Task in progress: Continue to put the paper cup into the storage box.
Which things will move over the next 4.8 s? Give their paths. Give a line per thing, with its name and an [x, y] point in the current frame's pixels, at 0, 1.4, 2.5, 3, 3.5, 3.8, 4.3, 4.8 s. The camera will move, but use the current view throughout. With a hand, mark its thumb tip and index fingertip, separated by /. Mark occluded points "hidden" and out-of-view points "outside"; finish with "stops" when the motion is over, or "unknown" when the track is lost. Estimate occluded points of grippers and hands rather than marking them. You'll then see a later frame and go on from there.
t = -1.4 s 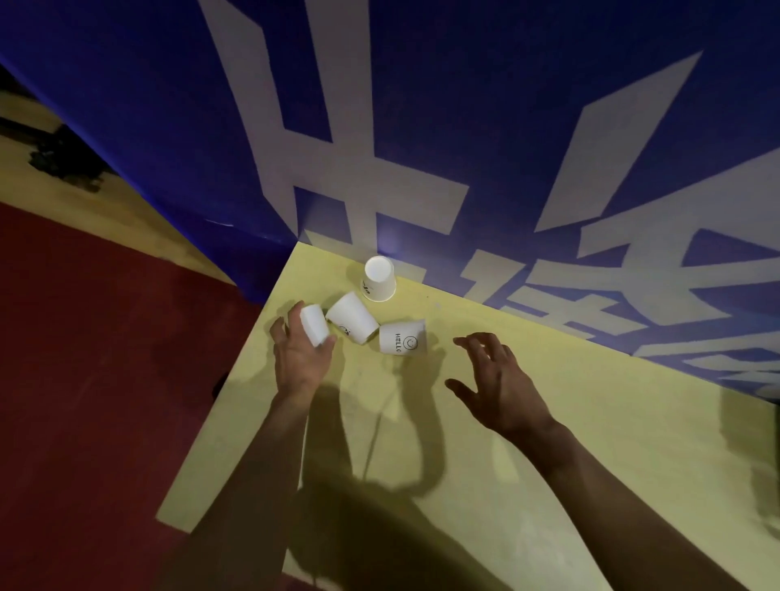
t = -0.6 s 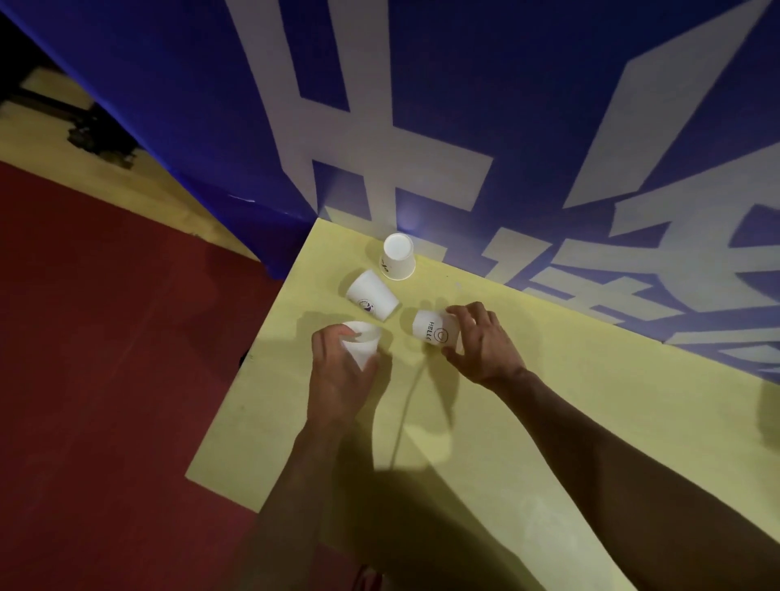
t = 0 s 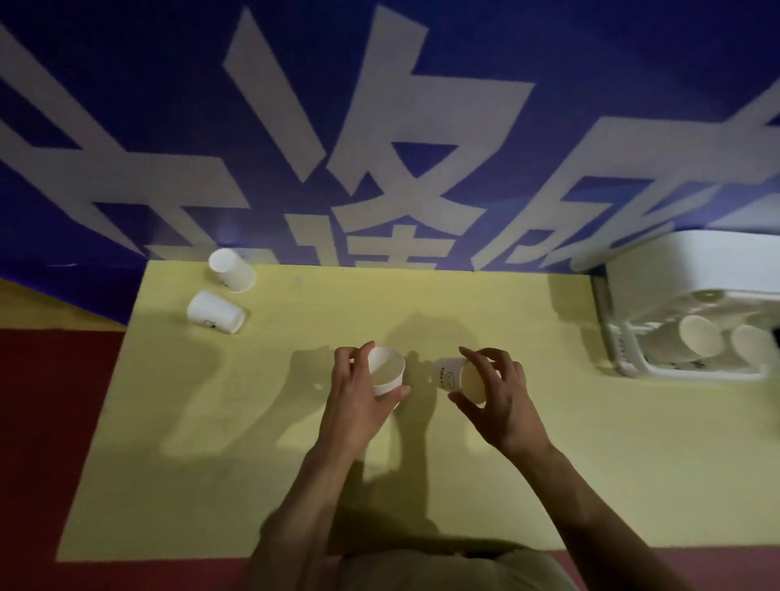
white paper cup: [385, 369] [745, 336] hidden hidden hidden hidden hidden hidden
white paper cup with HELLO print: [461, 377] outside [775, 334] [701, 335] [693, 333] stops
left hand: [406, 387]/[371, 342] [749, 356]/[758, 316] [729, 356]/[727, 309] [697, 368]/[679, 328] [622, 378]/[604, 340] [475, 367]/[458, 329] [222, 336]/[179, 315] [221, 314]/[193, 313]
right hand: [453, 398]/[465, 352] outside outside [701, 360]/[703, 317] [685, 375]/[689, 342] [535, 362]/[534, 332] [311, 340]/[310, 303] [241, 304]/[213, 264]

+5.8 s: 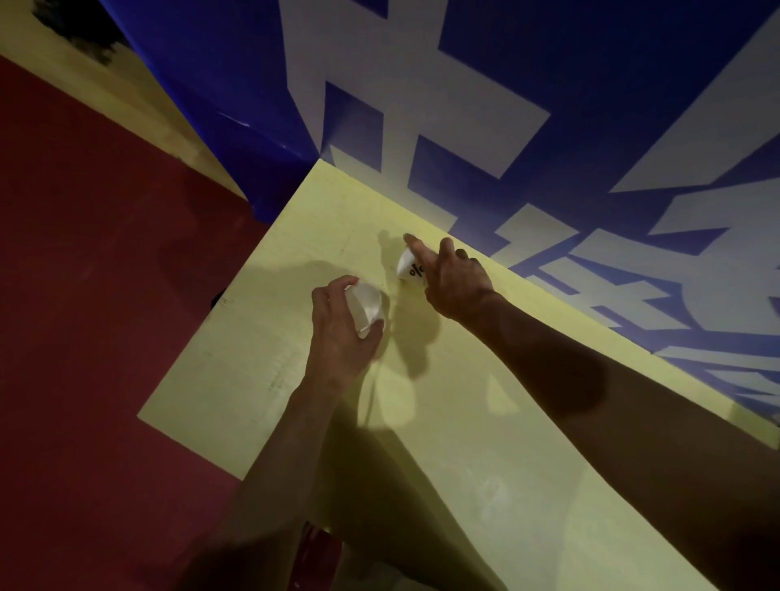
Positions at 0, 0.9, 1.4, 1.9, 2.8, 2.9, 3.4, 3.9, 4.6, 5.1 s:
white paper cup with black logo: [364, 307] [539, 441] outside outside outside hidden hidden hidden hidden hidden
white paper cup with black logo: [412, 266] [630, 470] outside outside outside outside outside outside outside outside
left hand: [384, 324]/[353, 281] [556, 482]/[569, 430] outside outside outside outside outside outside outside outside
right hand: [425, 283]/[413, 235] [620, 499]/[666, 452] outside outside outside outside outside outside outside outside

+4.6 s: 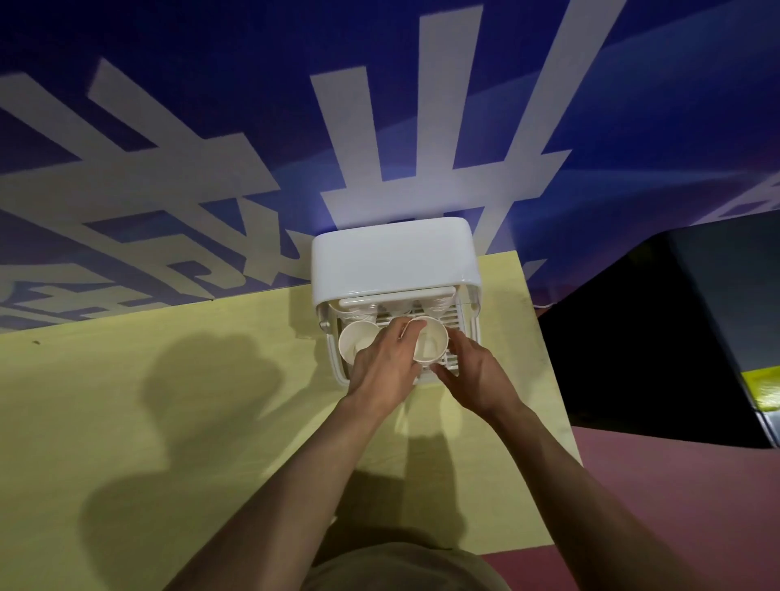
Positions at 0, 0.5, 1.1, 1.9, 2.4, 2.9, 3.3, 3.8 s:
white paper cup with black logo: [427, 340] [415, 328] stops
clear storage box lid with white handle: [396, 299] [396, 299] [398, 296] [401, 335] [401, 328] [402, 333] [401, 333] [403, 339]
left hand: [417, 363]/[420, 319] [408, 350]/[413, 313] [359, 344]/[362, 301] [368, 379]/[368, 364] [357, 383]/[360, 358] [351, 382]/[357, 367] [354, 379]/[355, 373] [368, 407]/[365, 395]
right hand: [432, 367]/[440, 332] [431, 349]/[438, 315] [436, 312]/[431, 285] [440, 375]/[438, 359] [439, 368]/[437, 351] [438, 376]/[435, 359] [439, 378]/[433, 363] [441, 405]/[429, 383]

